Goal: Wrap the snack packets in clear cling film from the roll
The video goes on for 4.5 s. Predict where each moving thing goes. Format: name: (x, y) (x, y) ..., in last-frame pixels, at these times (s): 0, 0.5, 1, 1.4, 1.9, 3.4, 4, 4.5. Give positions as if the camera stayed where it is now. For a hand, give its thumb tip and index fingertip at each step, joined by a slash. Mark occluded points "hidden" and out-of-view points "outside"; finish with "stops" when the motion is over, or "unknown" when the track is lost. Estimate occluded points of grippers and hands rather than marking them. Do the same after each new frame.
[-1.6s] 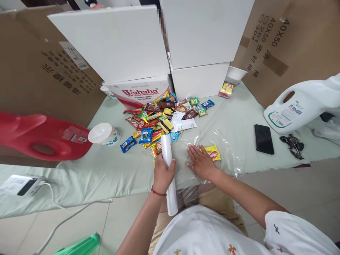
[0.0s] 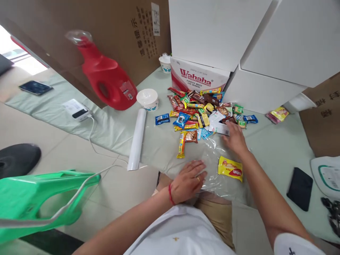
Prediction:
white snack packet: (219, 128) (234, 157) (228, 167) (233, 169) (233, 169) hidden hidden hidden
white snack packet: (216, 118) (216, 118) (216, 118) (214, 119) (216, 121) (238, 169) stops
clear cling film sheet: (220, 170) (222, 172) (220, 169) (224, 170) (224, 170) (229, 171) (232, 178) (232, 179)
left hand: (203, 178)/(210, 172) (205, 169)/(211, 161) (201, 166)/(205, 158) (201, 166)/(205, 158) (201, 166)/(205, 158) (217, 143)/(217, 140) (213, 160)/(212, 161) (197, 177)/(207, 177)
right hand: (223, 135)/(224, 125) (232, 163)/(232, 149) (231, 176)/(227, 158) (220, 121)/(212, 114) (226, 124)/(220, 120) (239, 151)/(237, 145) (257, 172)/(246, 171) (263, 191)/(254, 179)

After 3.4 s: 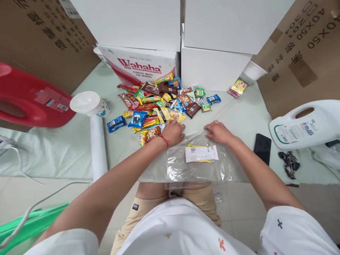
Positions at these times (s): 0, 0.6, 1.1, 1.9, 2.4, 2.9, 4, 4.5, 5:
yellow Nabati wafer packet: (201, 161) (201, 161) (201, 161) (196, 150) (195, 149) (194, 150) hidden hidden hidden
clear cling film sheet: (199, 157) (198, 164) (197, 166) (202, 169) (197, 162) (191, 159) (200, 154) stops
left hand: (183, 134)/(184, 130) (176, 153)/(177, 155) (159, 177)/(169, 174) (192, 169)/(198, 167) (186, 167)/(197, 168) (185, 184)/(187, 179) (203, 163)/(210, 154) stops
right hand: (206, 135)/(204, 129) (220, 151)/(212, 152) (228, 166)/(218, 159) (227, 175)/(219, 172) (212, 143)/(212, 147) (211, 143)/(212, 149) (218, 145)/(220, 146) (216, 144)/(214, 142) (219, 142)/(218, 139)

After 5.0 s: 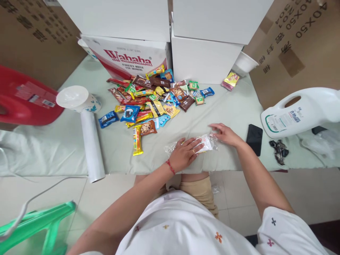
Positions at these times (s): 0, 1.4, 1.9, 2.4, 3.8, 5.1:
yellow Nabati wafer packet: hidden hidden hidden (182, 146) (185, 143) (202, 157)
white snack packet: (202, 144) (201, 145) (189, 152) (187, 151) (191, 149) (201, 158)
clear cling film sheet: (195, 145) (194, 147) (185, 154) (183, 154) (191, 150) (202, 158)
left hand: (197, 154)/(204, 145) (198, 154)/(205, 147) (187, 151)/(196, 147) (172, 157)/(169, 158) (193, 164)/(196, 146) (187, 153)/(188, 149)
right hand: (213, 134)/(212, 131) (210, 137)/(213, 138) (191, 152)/(192, 138) (189, 151)/(190, 140) (198, 164)/(195, 147) (207, 158)/(204, 153)

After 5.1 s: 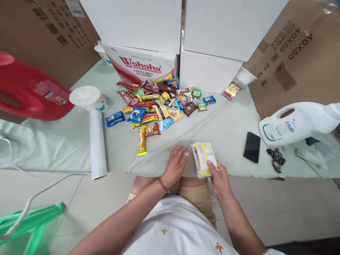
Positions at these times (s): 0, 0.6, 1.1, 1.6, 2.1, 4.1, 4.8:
cling film roll: (98, 144) (98, 144) (98, 144) (103, 158) (127, 169) (162, 161) (164, 161)
yellow Nabati wafer packet: (205, 159) (226, 119) (241, 93) stops
white snack packet: (203, 160) (225, 120) (240, 94) stops
clear cling film sheet: (204, 159) (226, 120) (241, 93) stops
clear cling film sheet: hidden hidden hidden hidden hidden (200, 149) (193, 155)
left hand: (190, 155)/(190, 152) (155, 171)/(160, 166) (86, 147)/(80, 145) (111, 155)/(108, 158) (129, 171)/(135, 167) (164, 154)/(160, 157) (172, 153)/(175, 151)

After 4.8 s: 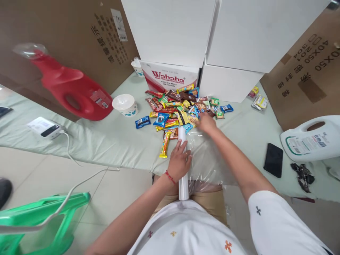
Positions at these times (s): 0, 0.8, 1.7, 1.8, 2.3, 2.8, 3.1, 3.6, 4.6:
yellow cookie packet: (193, 121) (181, 116) (211, 154) (211, 154) (216, 151) stops
yellow cookie packet with dark stripe: (182, 118) hidden hidden hidden hidden hidden hidden (221, 137) (224, 149)
left hand: (191, 156)/(193, 155) (185, 162)/(190, 158) (182, 157)/(186, 147) (182, 158)/(186, 148) (183, 159)/(183, 146) (157, 149)/(156, 144) (157, 149)/(158, 148) (158, 149)/(158, 149) (180, 148)/(179, 147)
right hand: (195, 121)/(198, 117) (180, 121)/(186, 113) (217, 160)/(206, 148) (218, 159)/(206, 148) (221, 161)/(211, 142) (192, 108)/(195, 109) (186, 105)/(192, 99) (224, 141)/(220, 134) (227, 155)/(222, 144)

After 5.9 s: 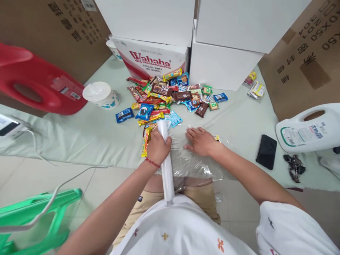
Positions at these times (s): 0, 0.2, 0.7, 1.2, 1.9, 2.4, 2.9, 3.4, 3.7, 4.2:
cling film roll: (166, 161) (163, 162) (115, 161) (113, 153) (120, 152) stops
clear cling film sheet: (197, 154) (200, 157) (201, 153) (205, 150) (203, 151) (208, 157) (206, 157) (207, 156) (209, 157) (212, 158)
yellow cookie packet: hidden hidden hidden hidden hidden (216, 157) (218, 165) (217, 170) (219, 167) (227, 160)
yellow cookie packet with dark stripe: (217, 139) (217, 139) (217, 139) (217, 139) (217, 139) (209, 147) (210, 149) (212, 148) (212, 148) (215, 148)
left hand: (167, 136)/(161, 130) (165, 136)/(158, 132) (115, 132)/(97, 126) (124, 121)/(108, 114) (195, 128)/(193, 131) (197, 156)/(197, 157) (195, 163)/(193, 164) (209, 159)/(210, 153) (209, 151)/(209, 154) (212, 149)/(212, 148)
right hand: (184, 147)/(184, 135) (185, 147)/(185, 136) (186, 148)/(186, 135) (215, 117)/(212, 114) (219, 130)/(220, 131) (225, 149)/(219, 150) (229, 152)/(219, 151) (224, 176)/(218, 165) (229, 171)/(221, 166) (236, 160)/(228, 156)

